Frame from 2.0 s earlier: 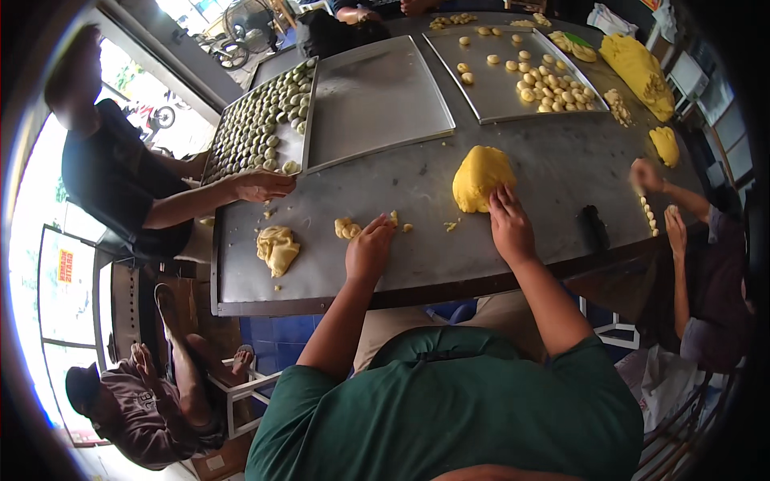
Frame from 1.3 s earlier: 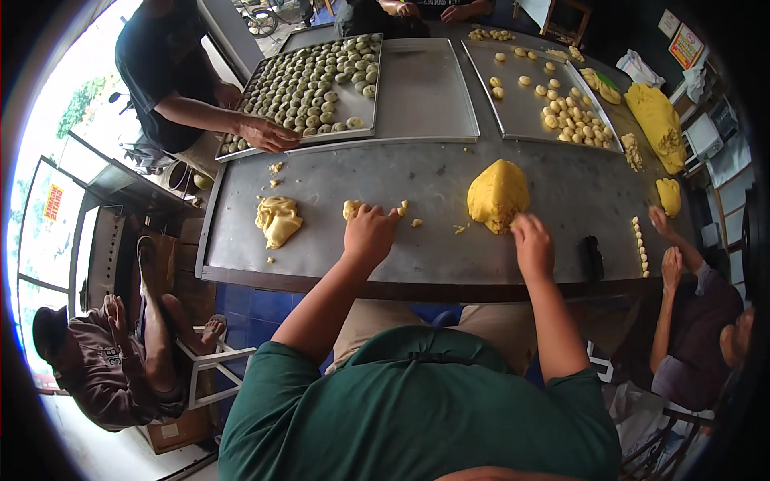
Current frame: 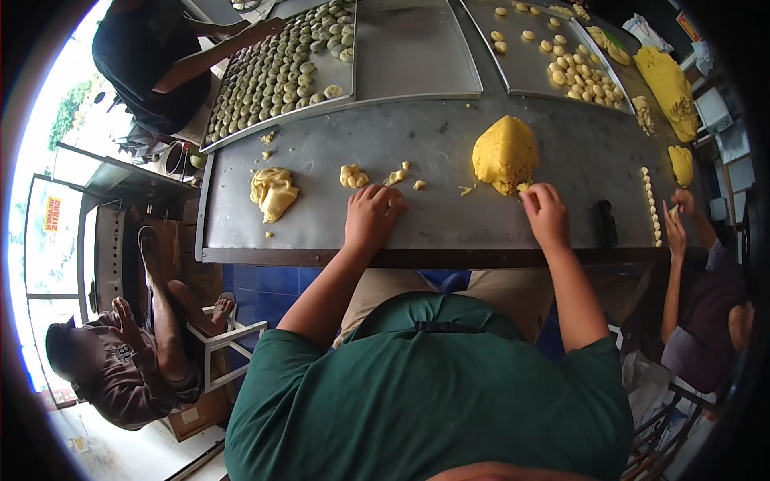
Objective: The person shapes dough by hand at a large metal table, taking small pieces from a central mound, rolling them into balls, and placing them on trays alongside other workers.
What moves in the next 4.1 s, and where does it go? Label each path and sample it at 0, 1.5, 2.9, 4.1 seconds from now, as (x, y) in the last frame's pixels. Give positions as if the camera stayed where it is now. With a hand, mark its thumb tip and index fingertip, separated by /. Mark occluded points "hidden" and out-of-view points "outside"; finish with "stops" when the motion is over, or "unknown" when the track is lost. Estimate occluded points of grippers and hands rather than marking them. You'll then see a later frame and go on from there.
pale dough piece: hidden (387, 200) (391, 210) (430, 210)
small yellow filling lump: (523, 189) hidden (518, 213) hidden
left hand: (402, 204)/(400, 194) (389, 201)/(384, 198) (386, 201)/(384, 198) (447, 234)/(444, 213)
right hand: (528, 199)/(529, 186) (524, 210)/(527, 195) (529, 218)/(529, 201) (445, 229)/(440, 218)

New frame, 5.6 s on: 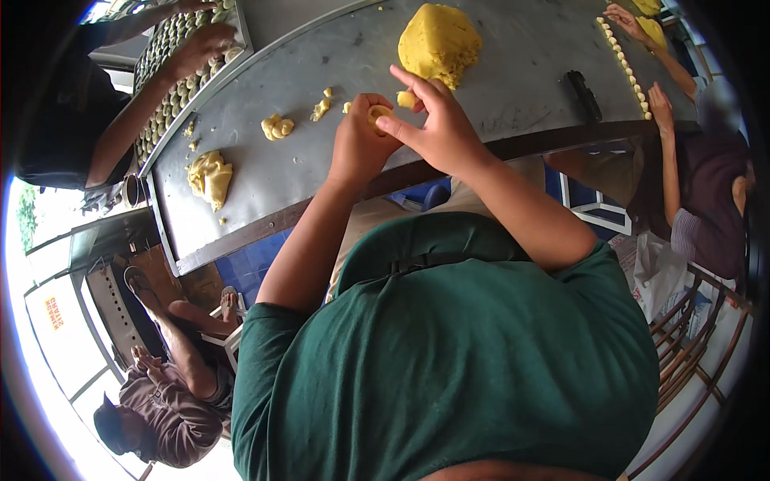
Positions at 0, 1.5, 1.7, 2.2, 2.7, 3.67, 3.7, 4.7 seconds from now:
pale dough piece: (380, 118) hidden (333, 166) (333, 26) hidden hidden hidden hidden
small yellow filling lump: (407, 99) hidden hidden (487, 85) (486, 87) hidden hidden hidden
left hand: (405, 131)/(390, 110) (337, 143)/(324, 114) (335, 124)/(327, 106) (343, 101)/(333, 75) (314, 120)/(313, 110) (320, 133)/(312, 126) (319, 133)/(311, 127) (333, 130)/(321, 122)
right hand: (384, 124)/(391, 74) (424, 113)/(428, 94) (388, 140)/(387, 114) (476, 87)/(483, 71) (479, 89)/(481, 75) (460, 65)/(455, 63) (460, 67)/(457, 65) (469, 79)/(463, 64)

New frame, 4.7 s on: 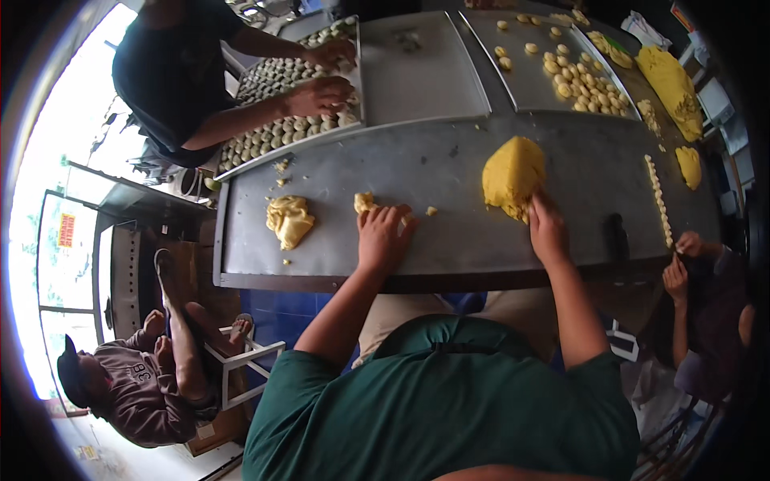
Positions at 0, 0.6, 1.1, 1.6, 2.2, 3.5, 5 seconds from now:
left hand: (412, 222)/(404, 211) (416, 222)/(413, 209) (404, 220)/(399, 210) (405, 222)/(397, 211) (404, 218)/(397, 209) (392, 221)/(389, 215) (386, 206)/(382, 196)
right hand: (532, 210)/(530, 196) (540, 203)/(538, 195) (551, 217)/(553, 204) (531, 214)/(536, 196) (528, 207)/(528, 194) (527, 215)/(529, 203) (537, 227)/(539, 209)

